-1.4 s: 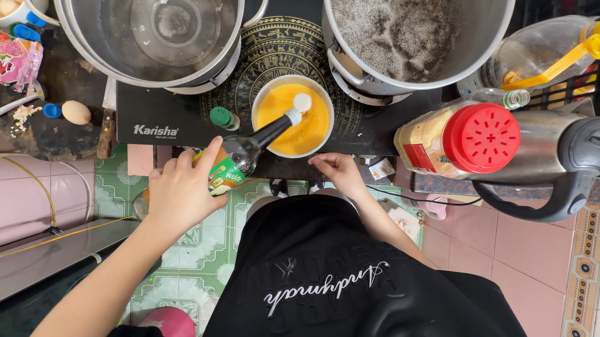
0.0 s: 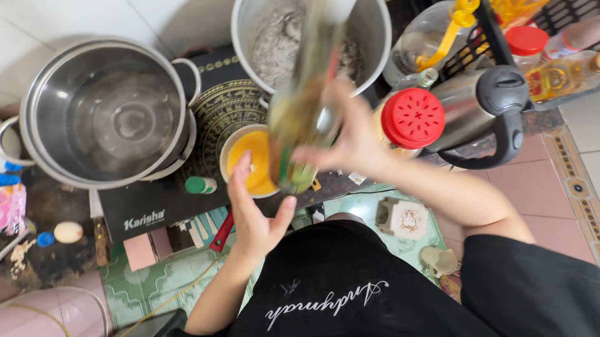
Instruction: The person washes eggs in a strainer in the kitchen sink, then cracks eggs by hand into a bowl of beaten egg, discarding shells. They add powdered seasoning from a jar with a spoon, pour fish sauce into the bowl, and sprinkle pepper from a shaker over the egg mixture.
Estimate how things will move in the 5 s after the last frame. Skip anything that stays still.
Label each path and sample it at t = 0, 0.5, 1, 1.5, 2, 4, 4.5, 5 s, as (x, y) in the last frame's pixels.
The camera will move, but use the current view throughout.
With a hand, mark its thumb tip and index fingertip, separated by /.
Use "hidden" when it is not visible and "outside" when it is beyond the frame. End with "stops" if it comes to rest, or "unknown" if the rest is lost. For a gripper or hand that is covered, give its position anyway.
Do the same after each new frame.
fish sauce bottle with green label: (305, 108) (351, 16) outside outside outside outside outside hidden
pepper shaker with green cap: (201, 185) (201, 185) (201, 185) (201, 185) (201, 185) (201, 185) (201, 185) (158, 206)
left hand: (294, 199)/(238, 166) (206, 209)/(154, 195) (153, 254)/(116, 255) (171, 240)/(141, 242) (181, 240)/(153, 236) (176, 243)/(165, 234) (195, 246)/(185, 239) (175, 201)/(144, 202)

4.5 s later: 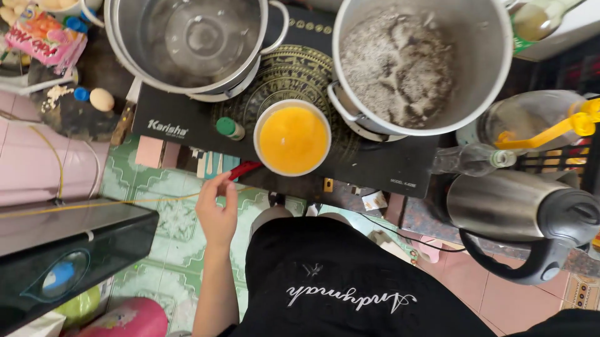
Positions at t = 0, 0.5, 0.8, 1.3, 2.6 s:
pepper shaker with green cap: (230, 128) (217, 129) (198, 149) (198, 165) (232, 124)
left hand: (230, 183)/(227, 172) (234, 135)/(214, 120) (218, 156)/(202, 134) (217, 172)/(210, 145) (225, 125)/(239, 116)

